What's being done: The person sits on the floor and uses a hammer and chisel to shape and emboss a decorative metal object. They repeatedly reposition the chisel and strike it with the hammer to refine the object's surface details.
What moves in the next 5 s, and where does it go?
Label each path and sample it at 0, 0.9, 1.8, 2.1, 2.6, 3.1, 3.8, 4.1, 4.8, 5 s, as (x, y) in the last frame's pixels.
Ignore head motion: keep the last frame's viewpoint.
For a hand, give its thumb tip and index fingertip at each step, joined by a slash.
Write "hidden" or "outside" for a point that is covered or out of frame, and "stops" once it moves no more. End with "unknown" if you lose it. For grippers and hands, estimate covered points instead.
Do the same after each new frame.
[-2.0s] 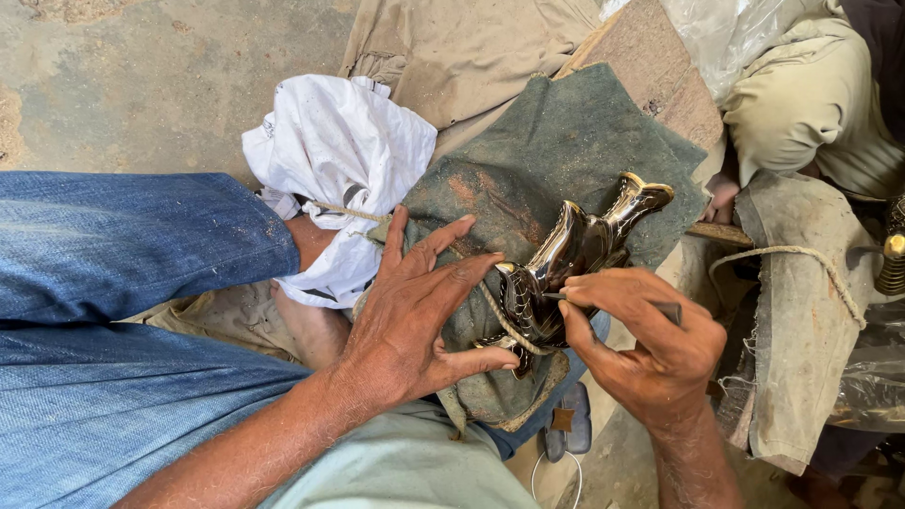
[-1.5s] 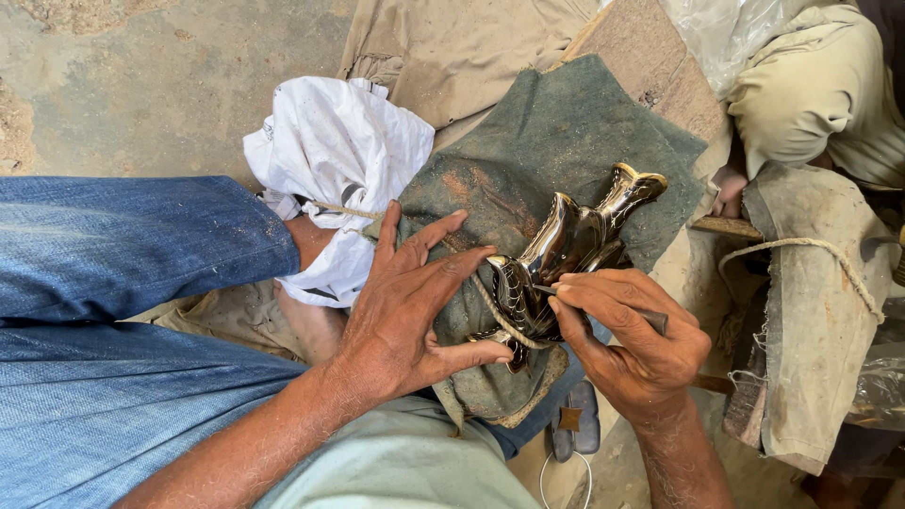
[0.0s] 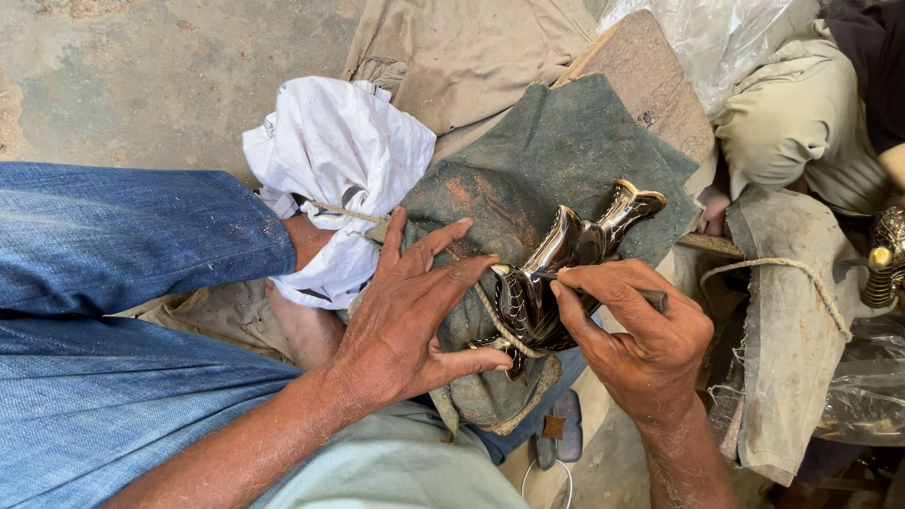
dark metal chisel: (605, 290) (613, 305) (622, 349) (578, 374) (507, 413) (586, 283) (629, 237) (638, 229) (688, 262) (682, 299)
wooden mallet stick: hidden hidden hidden hidden hidden (501, 433) (801, 367) (848, 223) (725, 305) (706, 369)
left hand: (506, 368)/(491, 257) (505, 370)/(491, 256) (511, 374)/(501, 251) (537, 497)/(565, 447) (517, 446)/(502, 423) (577, 322)/(588, 272) (626, 270)/(643, 217) (628, 268)/(645, 211) (651, 295)/(702, 248) (653, 292)/(705, 279)
right hand: (557, 287)/(567, 267) (565, 303)/(575, 287) (572, 342)/(586, 333) (540, 463)/(571, 444) (566, 349)/(576, 341) (528, 351)/(559, 323) (713, 398)/(757, 353) (732, 305)/(769, 274) (700, 376)/(726, 354) (673, 412)/(695, 393)

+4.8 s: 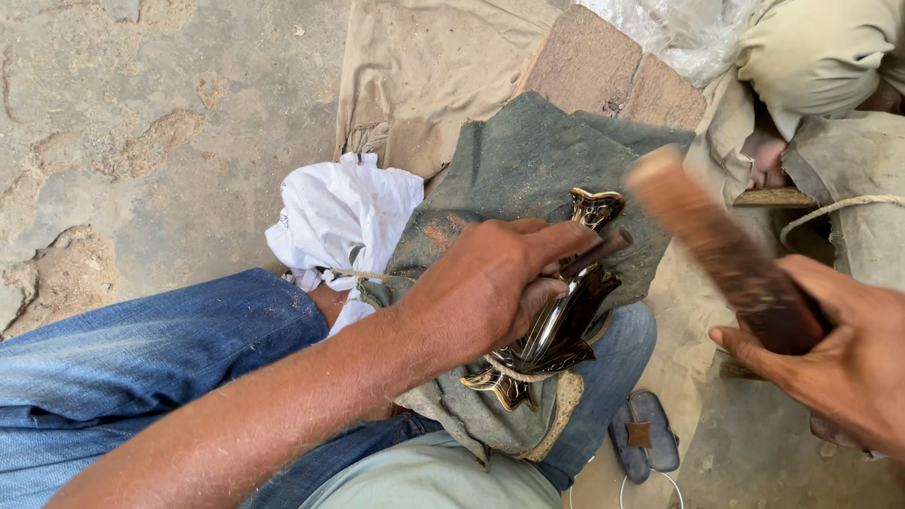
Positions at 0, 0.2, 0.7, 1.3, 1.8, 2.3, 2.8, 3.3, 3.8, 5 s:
dark metal chisel: (594, 253) (609, 288) (615, 346) (622, 327) (619, 307) (625, 323) (596, 248) (520, 216) (497, 224) (633, 276)
wooden mallet stick: (733, 257) (727, 334) (775, 454) (733, 430) (742, 411) (743, 413) (832, 273) (671, 184) (632, 129) (734, 379)
left hand: (568, 294)/(601, 236) (578, 289)/(630, 261) (600, 322)/(635, 333) (592, 326)/(624, 315) (576, 321)/(647, 279) (613, 301)/(637, 306) (564, 270)/(603, 222) (527, 257)/(521, 204) (515, 259)/(495, 212) (594, 303)/(668, 249)
right hand: (723, 343)/(750, 312) (698, 389)/(721, 364) (683, 441)/(698, 424) (651, 415)/(685, 416) (641, 430)/(697, 402) (656, 429)/(691, 430) (735, 331)/(762, 311) (709, 228)/(701, 184) (701, 189)/(692, 148) (673, 417)/(705, 387)

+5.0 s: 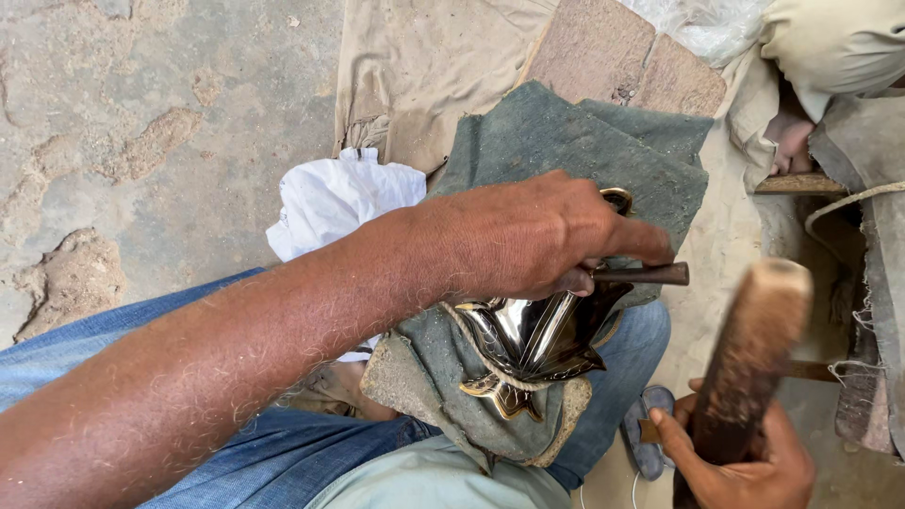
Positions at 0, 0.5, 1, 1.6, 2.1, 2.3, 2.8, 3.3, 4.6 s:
dark metal chisel: (636, 274) (641, 309) (622, 235) (538, 194) (512, 191) (502, 198) (516, 197) (534, 198) (630, 308)
wooden mallet stick: (741, 379) (773, 385) (822, 380) (672, 102) (707, 84) (861, 258) (647, 137) (671, 147) (846, 408)
left hand: (595, 302)/(674, 247) (627, 296)/(667, 295) (599, 255)/(646, 206) (546, 244)/(538, 178) (533, 237)/(516, 179) (531, 230)/(495, 200) (536, 233)/(514, 186) (551, 239)/(532, 186) (591, 316)/(642, 295)
right hand: (676, 417)/(711, 387) (676, 395)/(709, 391) (740, 348)/(777, 328) (718, 199)/(744, 164) (733, 197)/(748, 158) (735, 167)/(745, 124) (718, 175)/(715, 124) (733, 186)/(719, 130) (731, 366)/(749, 371)

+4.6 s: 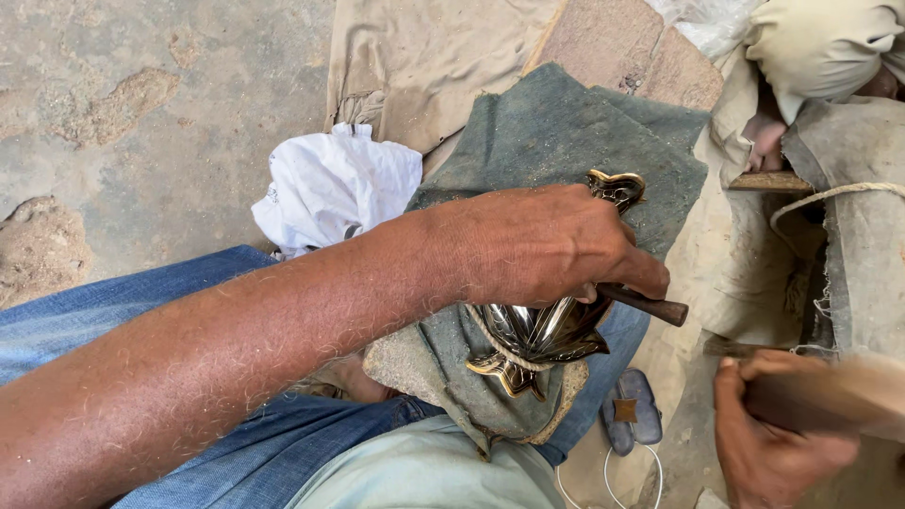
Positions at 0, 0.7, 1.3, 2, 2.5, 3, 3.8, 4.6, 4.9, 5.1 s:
dark metal chisel: (642, 301) (539, 205) (578, 195) (633, 252) (640, 315) (635, 297) (537, 172) (518, 160) (528, 149) (581, 172)
wooden mallet stick: (827, 399) (759, 149) (731, 113) (860, 331) (769, 378) (759, 355) (817, 333) (674, 75) (706, 108) (884, 271)
left hand: (602, 308)/(654, 288) (559, 241)/(529, 211) (577, 249)/(578, 188) (602, 279)/(654, 226) (605, 300)/(658, 292) (606, 303)/(648, 281) (540, 216)/(544, 162) (541, 194)/(517, 161) (554, 193)/(538, 130) (574, 212)/(590, 135)
right hand: (720, 358)/(738, 363) (799, 227)/(824, 161) (765, 242)/(765, 186) (752, 358)/(802, 308) (715, 384)/(771, 357) (720, 396)/(769, 363) (773, 359)/(814, 332) (758, 150)/(759, 103) (787, 227)/(813, 181) (807, 272)/(849, 229)

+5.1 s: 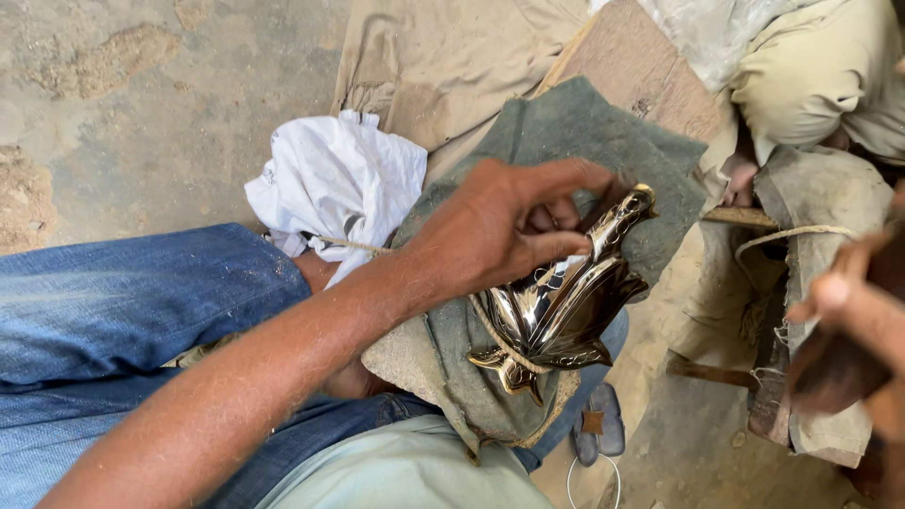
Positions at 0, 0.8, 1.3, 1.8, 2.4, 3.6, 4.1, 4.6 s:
dark metal chisel: (600, 206) (613, 260) (604, 241) (582, 202) (543, 177) (509, 401) (506, 399) (613, 315)
wooden mallet stick: (855, 325) (756, 349) (829, 394) (770, 165) (692, 91) (599, 363) (577, 359) (595, 383)
ornate brass vase: (563, 293) (563, 293) (563, 293) (563, 293) (563, 293) (616, 311) (645, 348) (645, 348)
left hand: (588, 243)/(612, 173) (591, 270)/(645, 235) (585, 262)/(633, 225) (570, 236)/(599, 174) (551, 223)/(539, 173) (505, 406)/(530, 382) (512, 400)/(526, 374) (604, 364)/(603, 336)
right hand: (788, 320)/(827, 283) (736, 406)/(763, 381) (758, 380)/(792, 365) (748, 259)/(776, 220) (696, 154)/(716, 106) (574, 374)/(579, 357) (554, 368)/(559, 361) (569, 393)/(577, 378)

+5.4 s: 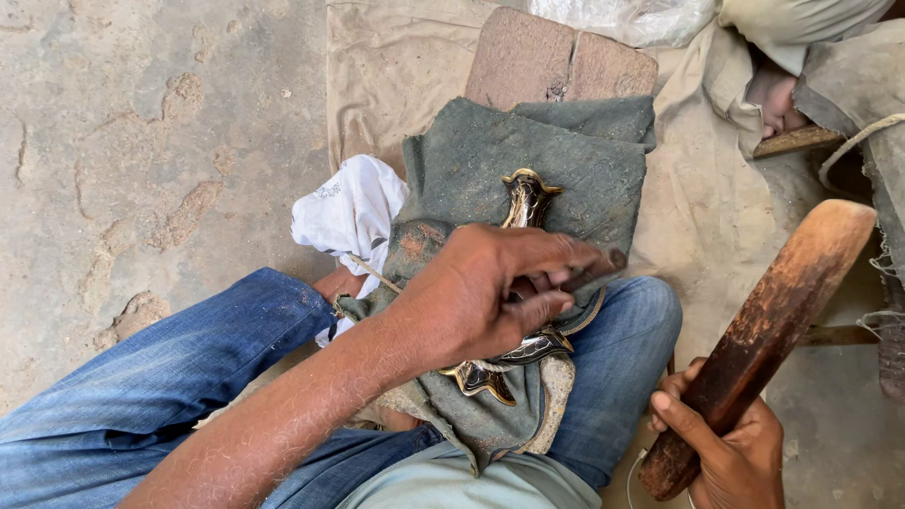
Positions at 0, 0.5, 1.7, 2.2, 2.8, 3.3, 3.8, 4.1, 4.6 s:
dark metal chisel: (587, 276) (590, 273) (629, 285) (636, 296) (627, 314) (606, 291) (607, 310) (606, 298) (617, 331)
wooden mallet stick: (756, 346) (767, 366) (788, 293) (796, 333) (745, 383) (703, 303) (740, 337) (817, 354) (714, 353)
left hand: (566, 304)/(604, 251) (563, 306)/(602, 258) (568, 308)/(625, 265) (585, 301)/(643, 270) (607, 300)/(652, 300) (557, 299)/(613, 266) (582, 303)/(633, 292) (567, 324)/(608, 275) (570, 316)/(632, 302)
right hand: (663, 400)/(683, 375) (672, 411)/(698, 386) (721, 381)/(732, 335) (710, 382)/(731, 349) (645, 393)/(676, 377) (699, 383)/(706, 346) (686, 397)/(707, 366) (740, 368)/(765, 342) (691, 403)/(710, 377)

